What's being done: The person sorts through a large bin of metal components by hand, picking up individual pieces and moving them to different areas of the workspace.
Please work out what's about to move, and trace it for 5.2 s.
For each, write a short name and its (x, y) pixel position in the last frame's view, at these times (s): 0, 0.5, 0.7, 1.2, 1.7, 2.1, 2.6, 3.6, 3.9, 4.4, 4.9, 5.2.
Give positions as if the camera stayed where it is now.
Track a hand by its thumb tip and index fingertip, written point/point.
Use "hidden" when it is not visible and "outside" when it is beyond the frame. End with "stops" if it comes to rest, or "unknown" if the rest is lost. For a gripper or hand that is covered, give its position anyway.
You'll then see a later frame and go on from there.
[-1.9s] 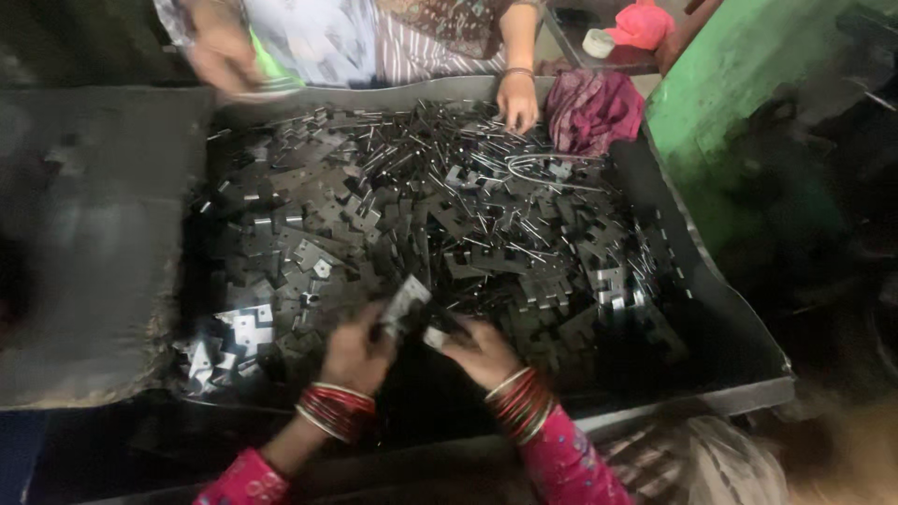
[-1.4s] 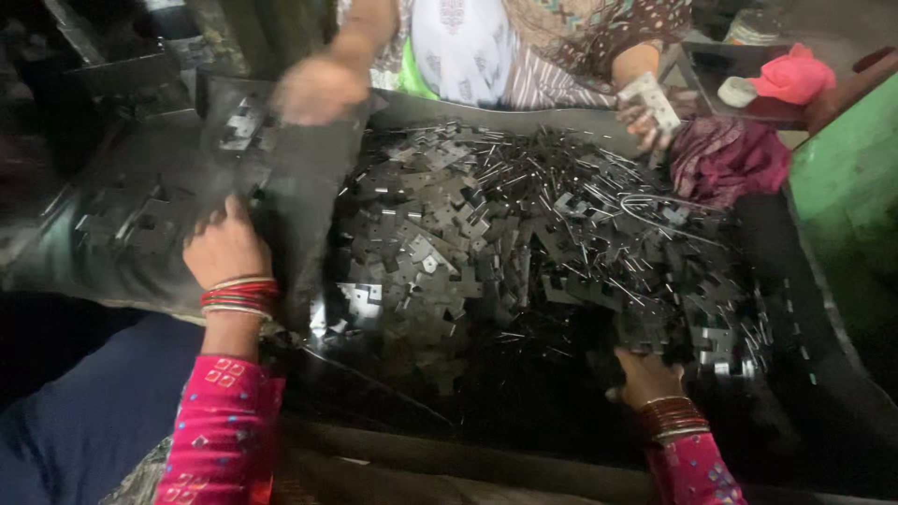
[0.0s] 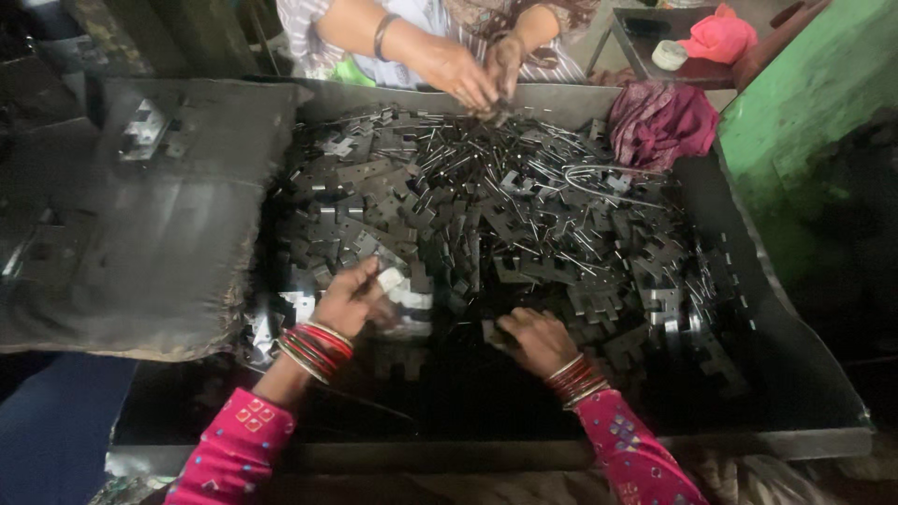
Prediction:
metal hinge leaf: (404, 297) (417, 279) (384, 261) (458, 348) (457, 316) (369, 266) (166, 215) hidden hidden hidden hidden hidden
metal hinge leaf: (497, 334) (490, 333) (572, 296) (463, 349) (461, 312) hidden hidden hidden hidden hidden hidden hidden
metal hinge leaf: hidden hidden hidden hidden hidden (581, 318) (582, 316) (493, 342) (589, 287) (474, 345) (349, 258) (154, 213)
metal hinge leaf: hidden hidden hidden hidden hidden hidden hidden (416, 323) (389, 280) (466, 347) hidden hidden
left hand: (385, 282)/(389, 270) (405, 295)/(399, 269) (369, 267)/(374, 255) (473, 363)/(466, 327) (437, 329)/(440, 306) (378, 298)/(382, 267) (173, 230)/(160, 211) (412, 329)/(411, 318) (364, 252)/(382, 265) (470, 366)/(467, 338) (358, 276)/(358, 259) (148, 228)/(145, 229)
right hand: (504, 344)/(505, 328) (509, 335)/(498, 325) (553, 298)/(559, 289) (475, 326)/(463, 318) (569, 318)/(578, 301) (600, 297)/(606, 290) (613, 304)/(611, 298) (494, 355)/(497, 341) (563, 305)/(562, 295) (488, 332)/(475, 326) (562, 312)/(576, 297) (614, 284)/(611, 275)

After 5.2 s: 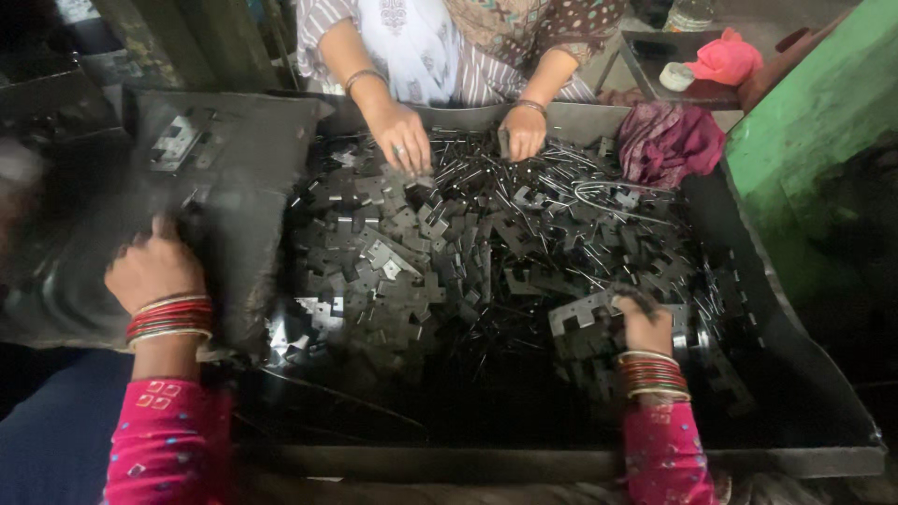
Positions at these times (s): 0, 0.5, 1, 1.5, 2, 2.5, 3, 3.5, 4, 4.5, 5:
metal hinge leaf: (180, 222) (184, 244) (184, 244) (184, 244) hidden hidden hidden hidden hidden hidden hidden
metal hinge leaf: (592, 317) (626, 308) (519, 328) (480, 352) (421, 297) (199, 225) (168, 247) (168, 247) (168, 247) (168, 247) hidden
metal hinge leaf: hidden hidden hidden hidden hidden (587, 316) (682, 297) (534, 325) (554, 314) (475, 340) (425, 285)
metal hinge leaf: hidden hidden hidden hidden hidden hidden hidden (416, 305) (442, 323) (470, 340) hidden
left hand: (172, 236)/(168, 237) (422, 309)/(431, 278) (419, 307)/(416, 278) (480, 366)/(473, 339) (428, 319)/(425, 301) (220, 241)/(216, 230) (392, 303)/(386, 309) (415, 311)/(410, 293) (428, 324)/(427, 299) (476, 353)/(469, 334) (410, 303)/(417, 272)
right hand: (621, 299)/(618, 290) (631, 296)/(613, 281) (502, 343)/(509, 335) (490, 329)/(477, 329) (569, 356)/(581, 340) (614, 313)/(629, 311) (694, 299)/(669, 292) (515, 330)/(520, 320) (530, 314)/(536, 307) (500, 330)/(486, 323) (568, 358)/(584, 337)

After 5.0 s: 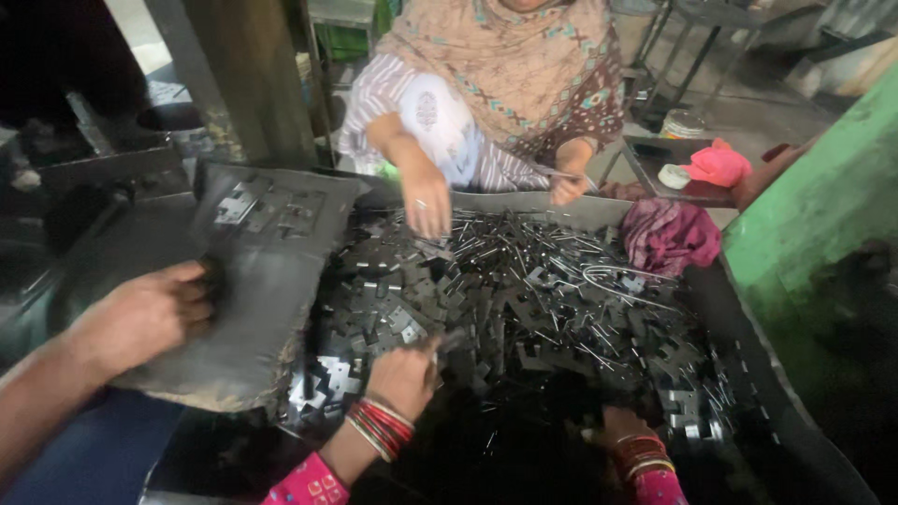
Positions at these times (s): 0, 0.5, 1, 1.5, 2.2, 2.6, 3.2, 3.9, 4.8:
metal hinge leaf: (446, 351) (214, 288) (229, 311) (229, 311) (229, 311) (229, 311) (229, 311) hidden hidden
metal hinge leaf: hidden hidden hidden (417, 379) (421, 369) (440, 368) (477, 380) (421, 345) (203, 268)
metal hinge leaf: hidden hidden (622, 392) (679, 382) (517, 377) (571, 393) (482, 377) hidden hidden
metal hinge leaf: hidden hidden hidden hidden hidden hidden hidden (629, 382) (535, 399)
left hand: (431, 367)/(439, 338) (213, 290)/(205, 296) (419, 380)/(419, 374) (409, 373)/(408, 349) (412, 376)/(403, 355) (433, 364)/(414, 338) (465, 397)/(467, 371) (430, 378)/(442, 345) (238, 286)/(212, 256)
right hand: (582, 437)/(598, 416) (584, 439)/(614, 416) (599, 394)/(604, 379) (672, 373)/(673, 363) (523, 398)/(527, 379) (580, 372)/(563, 370) (532, 383)/(542, 366) (624, 370)/(619, 357) (530, 410)/(534, 392)

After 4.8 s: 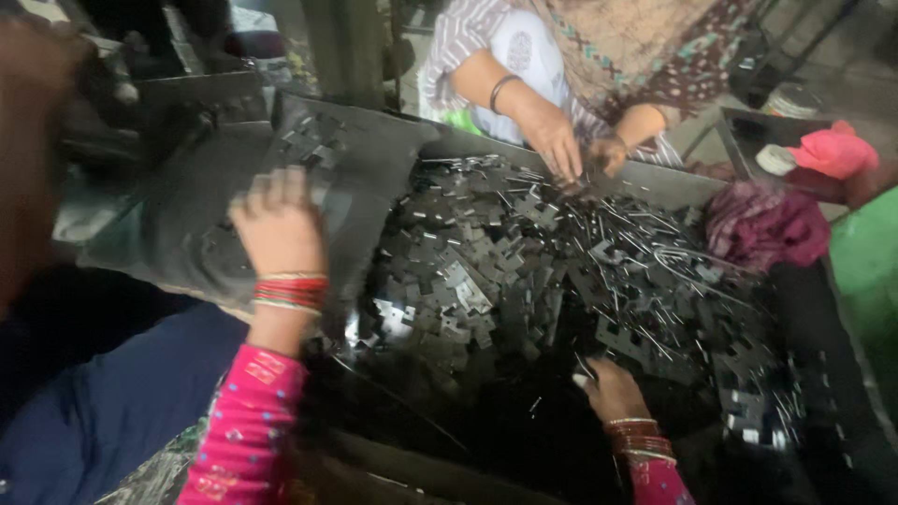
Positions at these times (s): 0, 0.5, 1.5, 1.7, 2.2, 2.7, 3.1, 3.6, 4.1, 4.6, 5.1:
metal hinge leaf: (585, 370) (683, 381) (541, 385) (525, 352) (385, 215) (236, 182) hidden hidden hidden hidden hidden
metal hinge leaf: hidden hidden hidden hidden hidden hidden (602, 429) (588, 420) (659, 406) (607, 415) (684, 384)
metal hinge leaf: hidden hidden hidden hidden hidden hidden hidden (486, 336) (482, 291) (476, 322) (486, 310)
left hand: (317, 212)/(296, 179) (472, 330)/(474, 313) (540, 399)/(540, 365) (506, 362)/(517, 340) (370, 246)/(375, 226) (262, 192)/(242, 166) (472, 337)/(469, 341) (483, 363)/(483, 341) (458, 289)/(465, 268) (473, 309)/(477, 296) (477, 304)/(466, 287)
right hand: (579, 380)/(585, 363) (695, 358)/(682, 360) (561, 365)/(547, 357) (573, 393)/(579, 376) (646, 426)/(650, 427) (637, 441)/(651, 434) (611, 421)/(606, 407) (576, 443)/(585, 413) (697, 388)/(649, 371) (593, 423)/(606, 421) (642, 376)/(648, 365)

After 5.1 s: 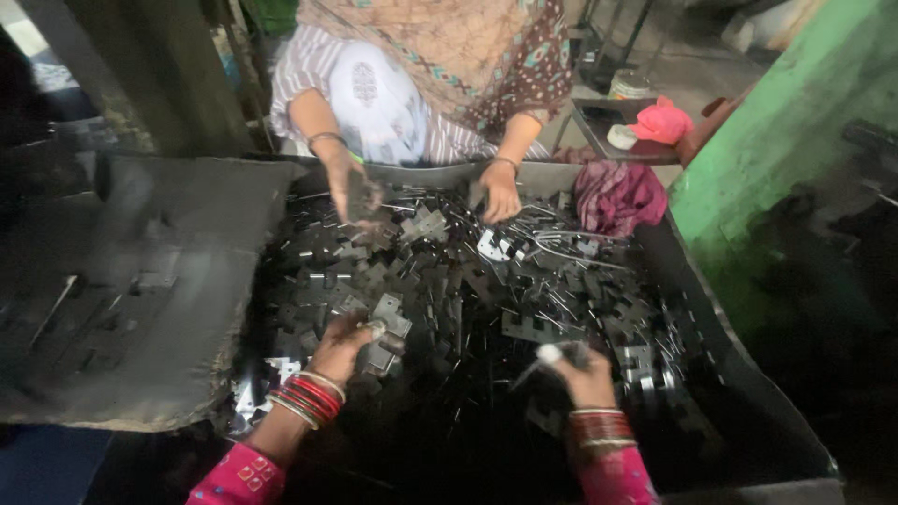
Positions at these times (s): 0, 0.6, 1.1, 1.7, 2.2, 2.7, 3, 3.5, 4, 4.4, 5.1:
metal hinge leaf: (572, 355) (455, 377) (253, 278) hidden hidden hidden hidden hidden hidden hidden hidden
metal hinge leaf: (384, 334) (446, 375) (250, 278) hidden hidden hidden hidden hidden hidden hidden hidden
metal hinge leaf: hidden hidden hidden hidden (627, 374) (509, 352) (546, 340) (485, 401) (238, 293) (212, 272) hidden
metal hinge leaf: hidden hidden hidden hidden hidden (377, 352) (400, 360) (419, 382) (238, 293) (212, 272) hidden
left hand: (372, 330)/(360, 315) (444, 406)/(443, 383) (251, 309)/(246, 283) (323, 348)/(320, 347) (368, 379)/(365, 373) (372, 360)/(373, 330) (372, 339)/(375, 322) (418, 392)/(411, 365) (249, 315)/(243, 287) (254, 302)/(237, 291) (382, 388)/(382, 358)
right hand: (538, 358)/(541, 346) (486, 389)/(494, 372) (536, 427)/(539, 387) (541, 412)/(536, 383) (645, 343)/(626, 335) (497, 354)/(508, 356) (522, 351)/(526, 344) (482, 369)/(468, 367) (560, 405)/(576, 387) (570, 437)/(568, 407) (630, 343)/(582, 352)

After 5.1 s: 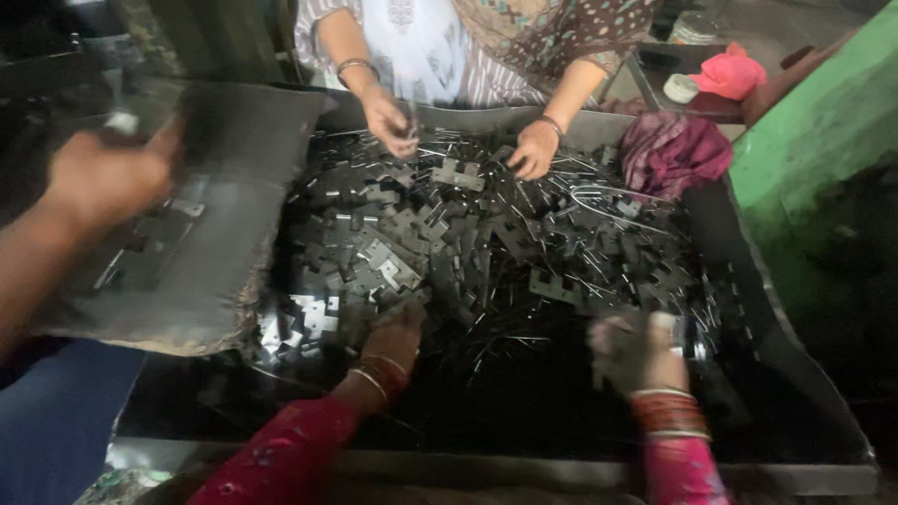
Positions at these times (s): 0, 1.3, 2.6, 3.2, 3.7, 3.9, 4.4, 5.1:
metal hinge leaf: (627, 351) (473, 337) hidden hidden hidden hidden hidden hidden
metal hinge leaf: hidden hidden (633, 332) (556, 340) (538, 338) (479, 337) (169, 219) hidden
metal hinge leaf: hidden hidden hidden (424, 301) (458, 319) (475, 336) (169, 219) hidden
left hand: (408, 335)/(409, 306) (471, 361)/(463, 331) (402, 310)/(405, 286) (423, 315)/(411, 298) (451, 333)/(451, 318) (462, 355)/(457, 336) (203, 233)/(199, 214) (408, 340)/(404, 337)
right hand: (668, 312)/(615, 317) (490, 342)/(479, 331) (646, 319)/(627, 307) (543, 362)/(552, 346) (529, 334)/(522, 341) (495, 347)/(482, 338) (578, 379)/(580, 369) (711, 336)/(689, 315)

